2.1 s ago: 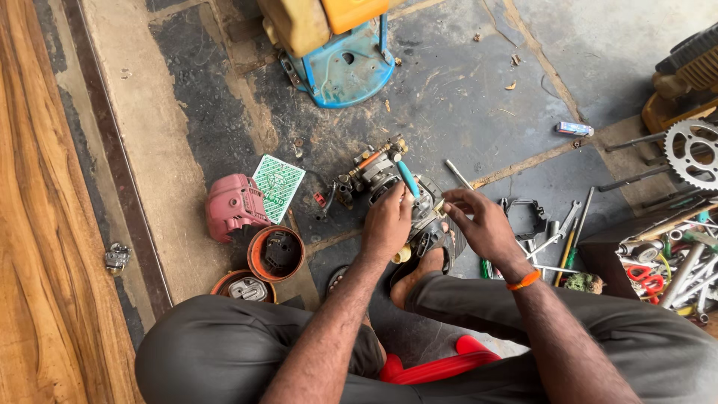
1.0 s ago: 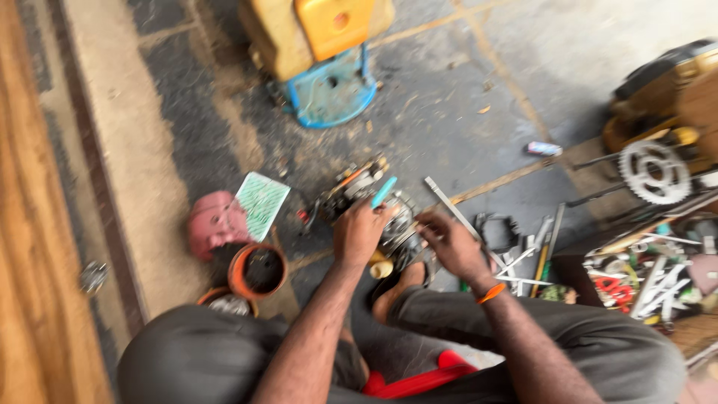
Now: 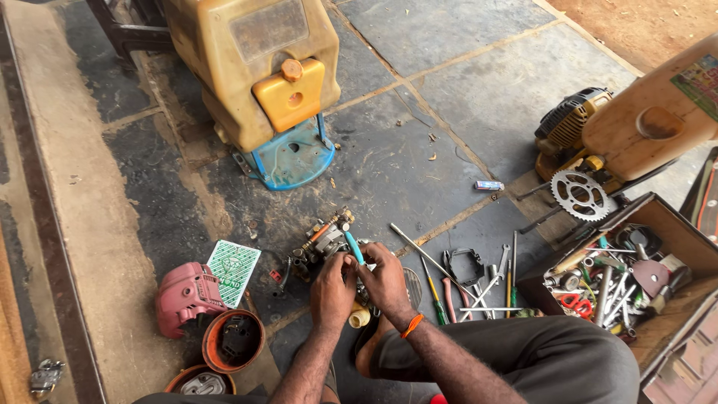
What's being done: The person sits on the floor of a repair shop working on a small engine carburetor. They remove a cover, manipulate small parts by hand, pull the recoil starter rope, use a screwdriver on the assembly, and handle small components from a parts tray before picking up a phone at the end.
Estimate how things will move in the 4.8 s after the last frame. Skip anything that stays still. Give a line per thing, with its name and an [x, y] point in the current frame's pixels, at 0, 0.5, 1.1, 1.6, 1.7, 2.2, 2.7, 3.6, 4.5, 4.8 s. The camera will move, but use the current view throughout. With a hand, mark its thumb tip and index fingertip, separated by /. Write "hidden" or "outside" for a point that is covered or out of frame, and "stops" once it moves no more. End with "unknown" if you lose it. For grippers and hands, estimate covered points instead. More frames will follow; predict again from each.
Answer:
teal T-handle hex wrench: [355, 249] [344, 242] [342, 246] [339, 246] [340, 245] [424, 255] [422, 305] stops
left hand: [353, 265]/[348, 261] [350, 267]/[347, 265] [349, 270]/[344, 259] [353, 277]/[349, 262] [353, 277]/[348, 262] [361, 273]/[349, 261] [354, 273]/[348, 267] [362, 273]/[345, 261] [364, 273]/[339, 254] [381, 285]/[354, 244]
right hand: [348, 261]/[356, 257] [349, 260]/[350, 249] [354, 259]/[355, 252] [357, 261]/[352, 252] [360, 265]/[353, 254] [424, 272]/[426, 269] [420, 296]/[435, 282] [409, 289]/[417, 291] stops

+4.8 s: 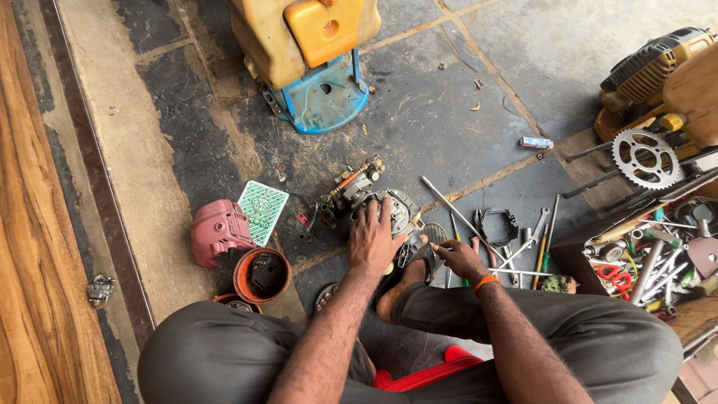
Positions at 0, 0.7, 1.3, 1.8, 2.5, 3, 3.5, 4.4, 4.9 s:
silver valve cover with black hose: [389, 215] [388, 212] [360, 193] [339, 237] [374, 249] [382, 254] [382, 259] [389, 253] [372, 246]
left hand: [407, 237]/[382, 194] [404, 228]/[380, 190] [362, 187]/[350, 172] [304, 210]/[349, 215] [341, 227]/[366, 228] [353, 230]/[377, 236] [349, 236]/[376, 245] [359, 221]/[404, 232] [344, 216]/[382, 230]
right hand: [431, 245]/[438, 247] [431, 246]/[438, 246] [434, 237]/[439, 235] [433, 211]/[429, 205] [406, 242]/[401, 218] [382, 298]/[383, 217] [384, 302]/[378, 217] [389, 300]/[393, 210] [404, 228]/[377, 238]

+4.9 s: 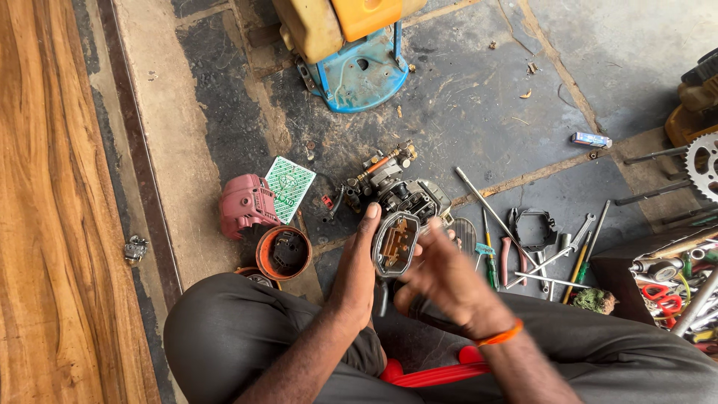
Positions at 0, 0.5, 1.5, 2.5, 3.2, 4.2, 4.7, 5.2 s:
silver valve cover with black hose: [395, 244] [226, 199] [309, 215] [393, 239] [391, 227] stops
left hand: [368, 209]/[407, 226] [172, 197]/[231, 182] [294, 196]/[318, 197] [380, 216]/[370, 226] [372, 217]/[375, 224] [383, 219]/[380, 217] stops
right hand: [431, 225]/[401, 231] [384, 288]/[378, 284] [401, 245]/[393, 246] [421, 250]/[414, 240] [419, 262]/[423, 231] [424, 253]/[413, 270] [415, 261]/[422, 240] [413, 264]/[418, 243]

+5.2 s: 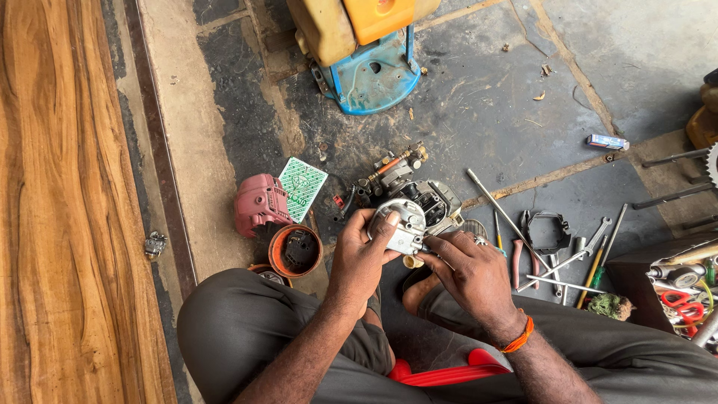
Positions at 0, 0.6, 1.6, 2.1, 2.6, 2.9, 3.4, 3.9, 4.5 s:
silver valve cover with black hose: [401, 226] [409, 226] [320, 299] hidden hidden hidden hidden hidden hidden
left hand: [389, 218]/[390, 219] [401, 219]/[402, 216] [295, 292]/[312, 288] [322, 285]/[335, 299] [298, 304]/[310, 311] [266, 314]/[294, 305] [402, 200]/[377, 151] [446, 152]/[424, 135] [413, 201]/[410, 201]
right hand: [421, 262]/[426, 242] [427, 258]/[431, 236] [530, 230]/[528, 228] [481, 278]/[474, 258] [452, 309]/[475, 307] [457, 310]/[474, 303] [452, 235]/[456, 220] [441, 222]/[441, 211] [468, 291]/[477, 271]

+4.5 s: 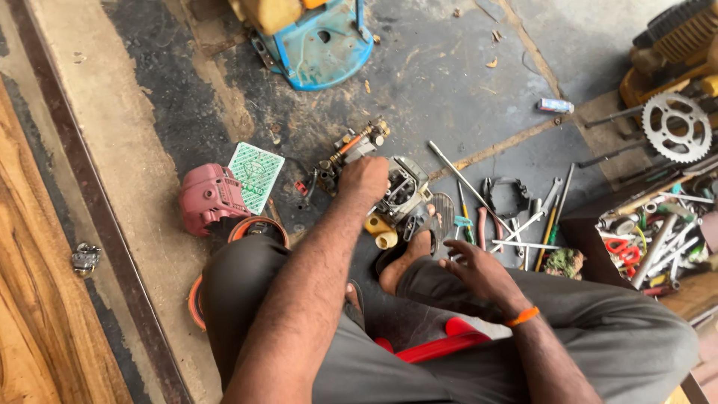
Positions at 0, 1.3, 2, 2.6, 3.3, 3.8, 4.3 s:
black recoil starter pull handle with rope: [407, 229] [407, 229] [407, 229] [414, 229] [406, 232] [401, 241] [404, 281]
left hand: [379, 179]/[375, 180] [382, 172]/[379, 173] [381, 173]/[376, 167] [387, 181]/[382, 174] [398, 193]/[385, 168] [400, 189]/[383, 169] [400, 187]/[382, 170]
right hand: [441, 264]/[447, 243] [431, 253]/[439, 241] [431, 253]/[438, 242] [412, 233]/[417, 218] [400, 236]/[399, 215] [389, 241]/[398, 244] [381, 282]/[400, 281]

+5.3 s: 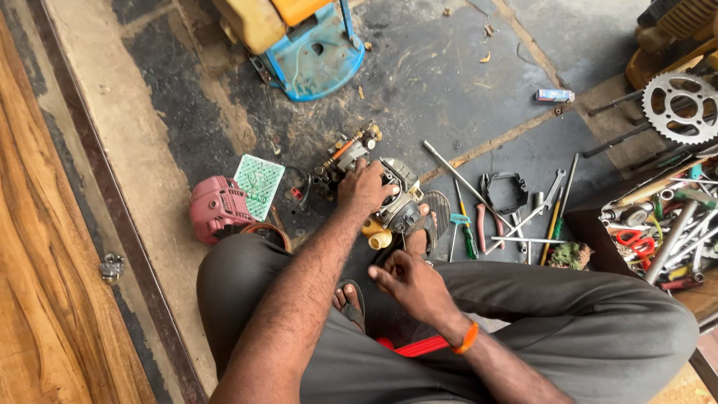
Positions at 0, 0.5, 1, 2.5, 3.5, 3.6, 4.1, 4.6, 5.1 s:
black recoil starter pull handle with rope: [395, 269] [436, 302] [419, 255] stops
left hand: [395, 189]/[377, 173] [404, 186]/[375, 158] [391, 197]/[380, 173] [385, 189]/[385, 177] [372, 157]/[371, 158] [375, 154]/[374, 157] [384, 184]/[386, 188] [387, 192]/[386, 183] [397, 189]/[391, 177]
right hand: [377, 268]/[389, 274] [413, 304]/[433, 305] [402, 255]/[403, 251] stops

